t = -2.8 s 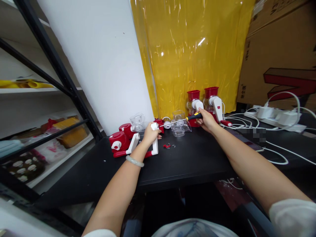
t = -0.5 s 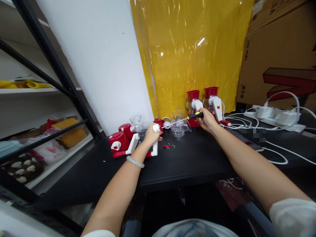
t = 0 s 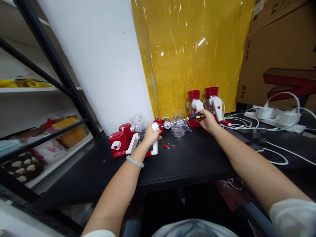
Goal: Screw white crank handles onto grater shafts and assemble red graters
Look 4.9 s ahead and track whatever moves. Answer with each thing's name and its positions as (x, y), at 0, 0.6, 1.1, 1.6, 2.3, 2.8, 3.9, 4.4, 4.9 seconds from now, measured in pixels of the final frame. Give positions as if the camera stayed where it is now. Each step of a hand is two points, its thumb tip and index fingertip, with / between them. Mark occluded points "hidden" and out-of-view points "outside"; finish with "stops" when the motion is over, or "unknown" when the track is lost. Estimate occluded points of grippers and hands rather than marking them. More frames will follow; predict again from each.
black and yellow screwdriver: (187, 118) (186, 118) (186, 118) (186, 118) (186, 118) (187, 118) (182, 126) (182, 136) (183, 138)
right hand: (199, 111)/(200, 112) (199, 110)/(199, 112) (195, 112)/(197, 113) (196, 108)/(197, 113) (198, 110)/(200, 112) (199, 108)/(201, 112) (188, 117)/(190, 120) (188, 140)/(191, 134) (190, 143)/(194, 138)

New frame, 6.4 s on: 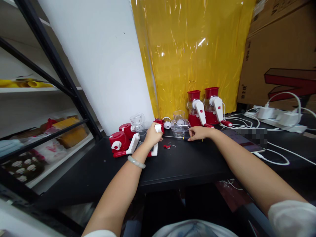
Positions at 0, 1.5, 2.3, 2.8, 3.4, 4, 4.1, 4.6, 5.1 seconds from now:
white crank handle: (157, 139) (157, 139) (159, 127) (161, 128) (162, 129) (160, 126) (160, 126) (158, 127) (157, 131)
left hand: (162, 134)/(160, 126) (164, 133)/(161, 126) (163, 124)/(162, 122) (168, 127)/(165, 124) (169, 127)/(166, 125) (166, 124)/(164, 123) (166, 124)/(163, 123) (164, 123)/(162, 122) (160, 121)/(158, 121)
right hand: (188, 141)/(192, 137) (185, 133)/(190, 133) (159, 127)/(162, 132) (162, 132)/(162, 132) (163, 126)/(164, 133) (162, 126)/(164, 131) (162, 126)/(165, 131) (162, 126)/(166, 132) (163, 124)/(167, 131)

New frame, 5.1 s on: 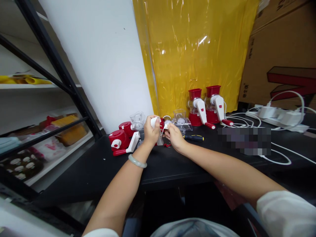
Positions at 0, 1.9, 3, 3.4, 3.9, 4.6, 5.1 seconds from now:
white crank handle: (157, 129) (167, 124) (165, 124) (164, 124) (164, 124) stops
thin white plastic handle insert: hidden (170, 122) (176, 122) (172, 120) (171, 133) (172, 135) hidden
left hand: (160, 119)/(158, 119) (174, 132)/(170, 127) (172, 131)/(168, 127) (166, 130)/(168, 128) (166, 126)/(165, 127) (167, 127)/(167, 130) (166, 130)/(165, 131)
right hand: (163, 123)/(168, 129) (170, 117)/(170, 115) (176, 111)/(177, 110) (169, 120)/(168, 118) (171, 136)/(166, 132) stops

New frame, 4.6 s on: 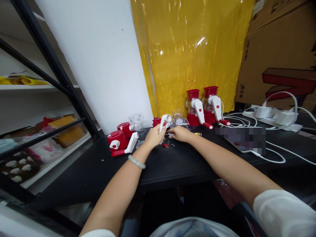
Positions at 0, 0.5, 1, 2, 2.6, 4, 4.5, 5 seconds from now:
white crank handle: (163, 125) (163, 127) (162, 126) (163, 128) (163, 129) (161, 131) stops
left hand: (166, 127)/(165, 131) (164, 130)/(163, 132) (163, 129)/(160, 130) (164, 134)/(165, 133) (164, 132)/(166, 133) (164, 133)/(165, 134) stops
right hand: (172, 136)/(166, 133) (171, 137)/(167, 133) (169, 129)/(168, 129) (166, 130)/(164, 130) (165, 131)/(165, 131) stops

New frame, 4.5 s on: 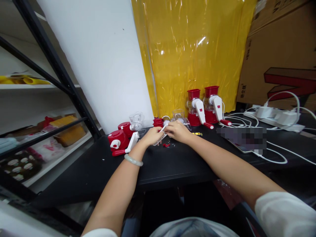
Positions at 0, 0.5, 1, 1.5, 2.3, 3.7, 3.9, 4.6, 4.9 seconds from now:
white crank handle: (162, 131) (162, 131) (162, 131) (162, 131) (163, 132) (169, 136) (169, 137) (173, 137) (169, 132)
left hand: (163, 133)/(165, 135) (163, 134)/(164, 136) (163, 134)/(164, 136) (163, 134)/(164, 136) (161, 135)/(163, 136) (168, 140)/(167, 141) (169, 141)/(169, 133) (169, 141)/(172, 126) (166, 136)/(165, 134)
right hand: (166, 133)/(164, 132) (165, 132)/(164, 132) (165, 132)/(164, 133) (165, 133)/(164, 134) (172, 141)/(169, 141) (170, 140)/(168, 135) (172, 141)/(168, 139) (171, 140)/(166, 136) (172, 115)/(171, 121)

